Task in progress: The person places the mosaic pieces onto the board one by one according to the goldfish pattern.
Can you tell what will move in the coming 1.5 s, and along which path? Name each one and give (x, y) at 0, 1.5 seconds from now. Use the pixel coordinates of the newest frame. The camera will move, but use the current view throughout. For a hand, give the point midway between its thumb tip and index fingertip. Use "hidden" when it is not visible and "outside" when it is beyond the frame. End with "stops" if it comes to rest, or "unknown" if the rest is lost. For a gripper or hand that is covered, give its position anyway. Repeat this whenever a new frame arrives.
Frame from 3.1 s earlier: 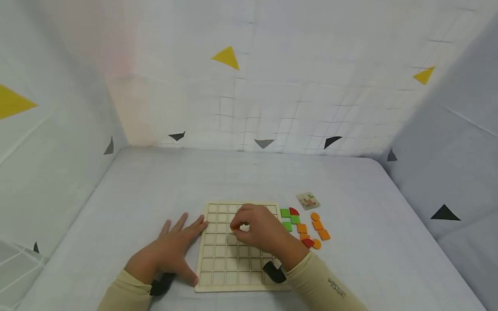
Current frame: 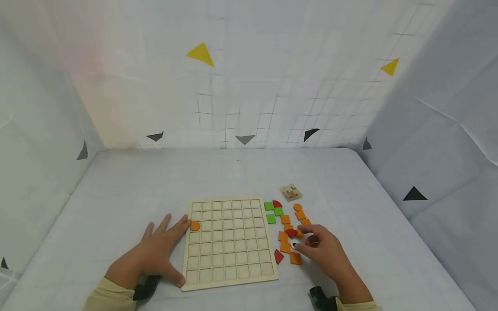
red quarter-circle mosaic piece: (291, 233) (260, 223)
right hand: (300, 238) (262, 225)

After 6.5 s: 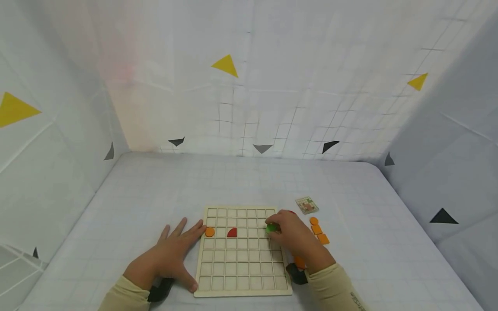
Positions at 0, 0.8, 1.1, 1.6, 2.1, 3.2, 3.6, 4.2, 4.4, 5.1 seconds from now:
green square mosaic piece: (272, 228) (262, 231) stops
green square mosaic piece: (283, 217) (283, 217) (283, 217) (283, 217) (283, 217) (283, 217) (285, 219) (280, 226) (277, 230) (274, 232)
right hand: (272, 231) (264, 234) (265, 236) (265, 235) (270, 228) (288, 219) (287, 223) (282, 227) (279, 232) (276, 235)

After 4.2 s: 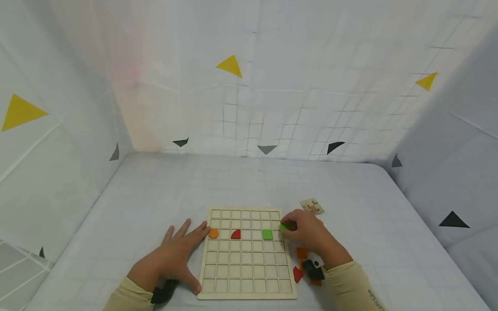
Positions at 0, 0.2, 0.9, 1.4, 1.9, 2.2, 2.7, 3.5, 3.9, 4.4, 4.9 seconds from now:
green square mosaic piece: (298, 224) (298, 224) (298, 224) (298, 224) (298, 224) (298, 224) (298, 224) (299, 223) (290, 220) (267, 226) (267, 225)
right hand: (287, 229) (283, 234) (280, 237) (279, 238) (284, 233) (294, 228) (301, 220) (303, 220) (292, 217) (269, 229) (269, 227)

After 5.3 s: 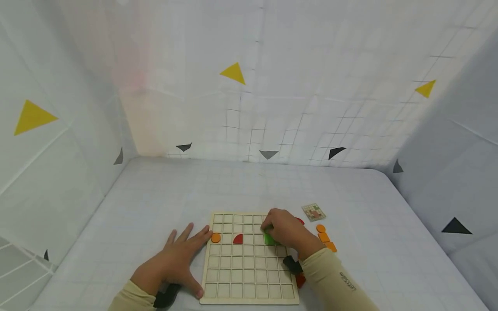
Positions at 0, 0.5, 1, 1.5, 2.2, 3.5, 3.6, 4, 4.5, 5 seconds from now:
orange square mosaic piece: hidden hidden (317, 283) (317, 283) (318, 282) (258, 253) (251, 252) (240, 250) stops
right hand: (269, 231) (267, 229) (303, 230) (324, 253) (315, 283) (259, 257) (253, 256) (243, 257) (238, 255) (260, 258)

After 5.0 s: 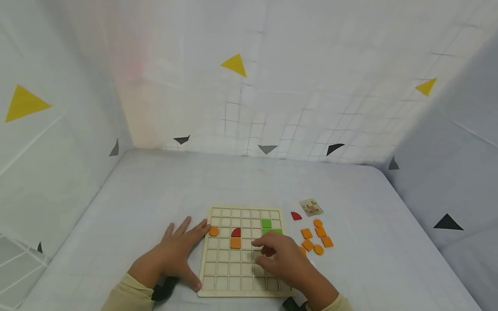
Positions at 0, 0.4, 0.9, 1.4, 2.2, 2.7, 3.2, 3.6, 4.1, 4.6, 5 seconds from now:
orange square mosaic piece: (303, 264) (303, 264) (303, 264) (299, 260) (305, 259) (265, 246) (248, 244) stops
right hand: (259, 252) (299, 255) (309, 263) (304, 268) (306, 264) (271, 252) (253, 248) (247, 248) (279, 248) (331, 236) (333, 235)

